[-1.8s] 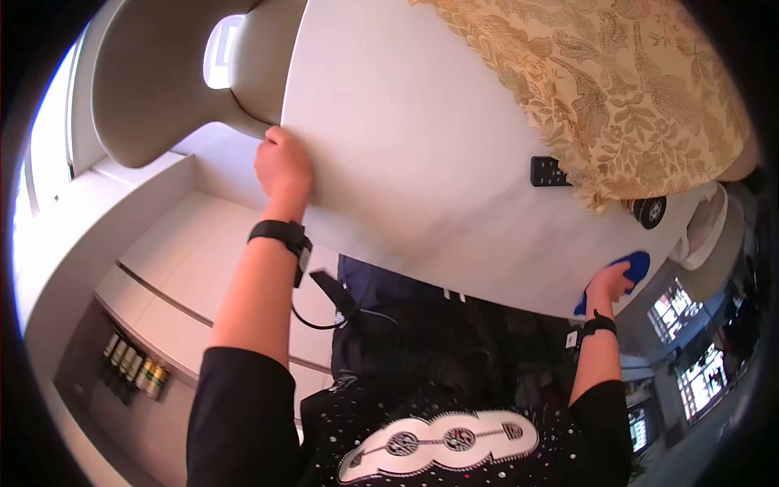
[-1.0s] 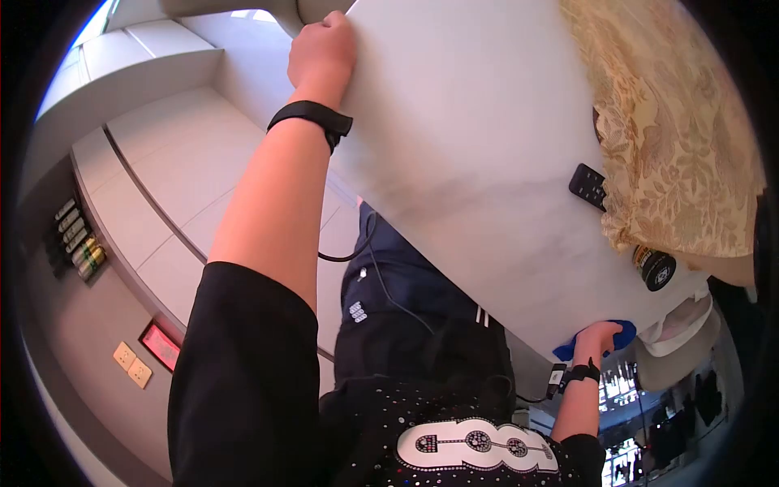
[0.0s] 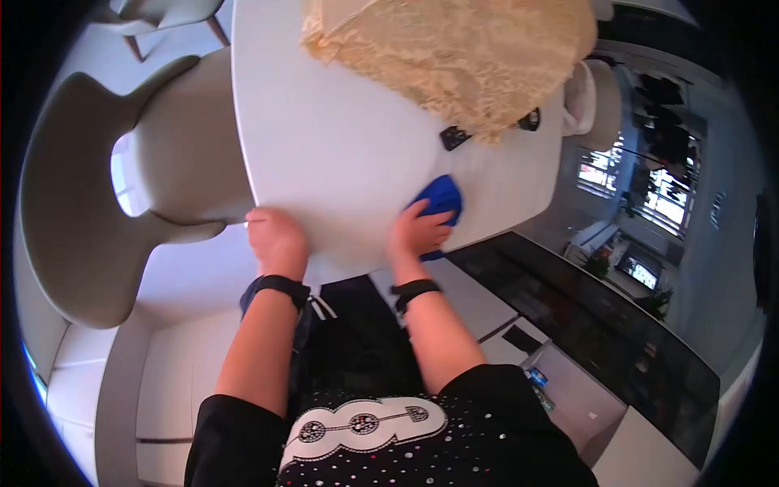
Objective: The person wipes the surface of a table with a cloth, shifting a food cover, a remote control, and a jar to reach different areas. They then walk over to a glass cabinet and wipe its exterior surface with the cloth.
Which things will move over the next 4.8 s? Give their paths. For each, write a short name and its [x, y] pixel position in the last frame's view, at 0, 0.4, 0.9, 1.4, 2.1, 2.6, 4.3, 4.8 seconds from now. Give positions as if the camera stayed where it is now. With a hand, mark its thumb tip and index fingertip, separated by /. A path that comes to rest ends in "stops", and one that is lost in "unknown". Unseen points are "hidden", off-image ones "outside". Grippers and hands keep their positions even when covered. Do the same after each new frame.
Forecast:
blue cloth: [437, 209] [406, 217] [468, 211] [505, 195] [540, 182] [539, 183] [513, 226] [540, 205]
left hand: [250, 213]/[267, 222] [248, 215]/[261, 225] [243, 219]/[254, 222] [237, 217]/[244, 223] [216, 215]/[216, 232] [220, 231]/[209, 226] [368, 251]/[354, 255] [282, 260]/[270, 271]
right hand: [426, 203]/[454, 217] [387, 216]/[428, 213] [459, 203]/[486, 216] [500, 187]/[519, 200] [540, 172]/[547, 187] [540, 170]/[549, 185] [507, 208]/[523, 217] [540, 200]/[547, 211]

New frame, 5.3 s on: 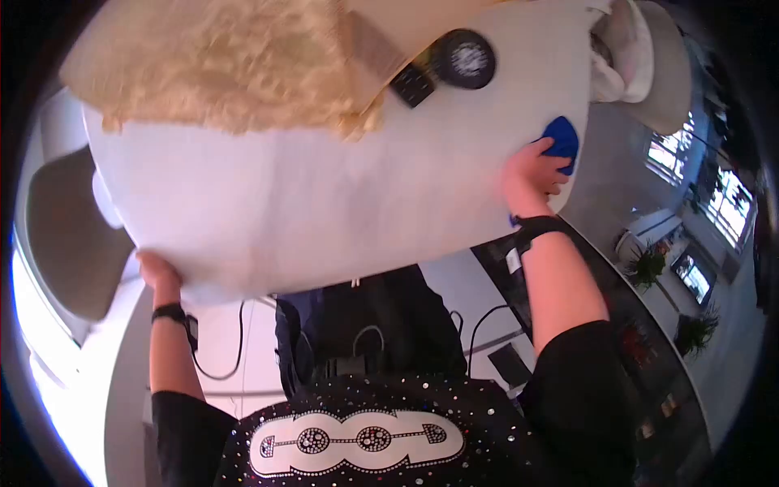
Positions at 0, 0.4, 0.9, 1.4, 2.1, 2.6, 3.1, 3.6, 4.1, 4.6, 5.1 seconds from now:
blue cloth: [554, 155] [580, 151] [419, 202] [290, 242] [399, 212] [525, 173] [559, 164] [568, 180] [437, 203] [347, 208] [437, 181]
left hand: [155, 247]/[147, 249] [165, 238]/[176, 244] [192, 229]/[215, 229] [195, 224]/[225, 227] [191, 227]/[215, 229] [179, 231]/[197, 232] [186, 247]/[174, 244] [184, 223]/[189, 230] [189, 219]/[216, 221] stops
right hand: [550, 140]/[569, 164] [577, 137]/[592, 162] [400, 193]/[439, 213] [280, 221]/[308, 198] [395, 189]/[427, 166] [513, 160]/[530, 133] [568, 139]/[586, 131] [582, 155]/[592, 155] [450, 179]/[481, 176] [357, 179]/[391, 172] [448, 146]/[478, 132]

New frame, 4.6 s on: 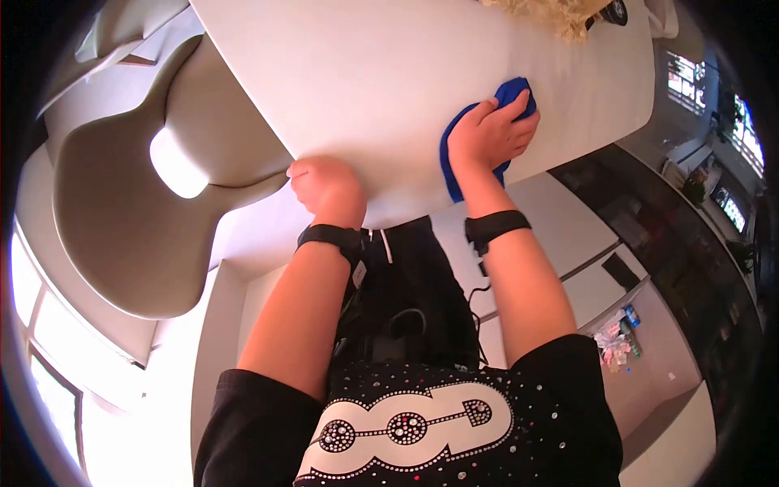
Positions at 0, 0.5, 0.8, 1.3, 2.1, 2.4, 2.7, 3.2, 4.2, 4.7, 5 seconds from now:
blue cloth: [487, 131] [555, 105] [588, 81] [598, 66] [602, 75] [586, 94] [499, 147] [485, 166] [562, 131] [594, 109] [599, 105]
left hand: [288, 172]/[316, 174] [287, 171]/[313, 174] [283, 174]/[304, 180] [258, 181]/[273, 193] [291, 175]/[297, 189] [297, 162]/[313, 167] [301, 164]/[336, 164] [301, 161]/[330, 158] [323, 187]/[313, 196] [279, 180]/[290, 190] [260, 191]/[272, 199]
right hand: [495, 101]/[529, 93] [563, 73]/[582, 61] [589, 52]/[603, 42] [592, 43]/[610, 30] [600, 47]/[616, 36] [582, 68]/[605, 65] [501, 117]/[536, 115] [517, 137]/[547, 143] [592, 111]/[602, 128] [623, 89]/[628, 103] [626, 81]/[629, 97]

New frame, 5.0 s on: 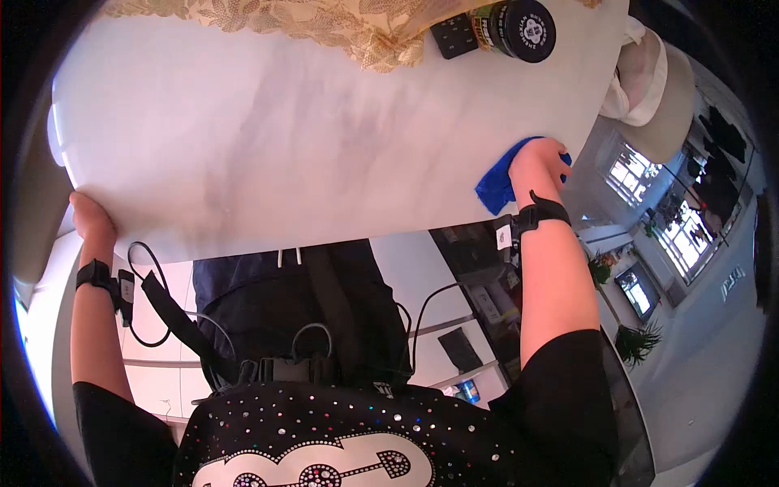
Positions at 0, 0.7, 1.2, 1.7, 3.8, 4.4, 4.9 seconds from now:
blue cloth: [511, 173] [513, 174] [510, 172] [516, 171] [527, 180] [358, 233] [160, 284]
left hand: [74, 191]/[93, 195] [71, 202]/[87, 196] [70, 204]/[85, 196] [70, 207]/[82, 201] [91, 235]/[81, 221] [90, 239]/[89, 233] [90, 244]/[91, 235]
right hand: [565, 154]/[560, 175] [567, 155]/[563, 176] [564, 150]/[561, 172] [569, 148]/[564, 169] [554, 150]/[559, 163] [360, 187]/[410, 199] [135, 265]/[158, 263]

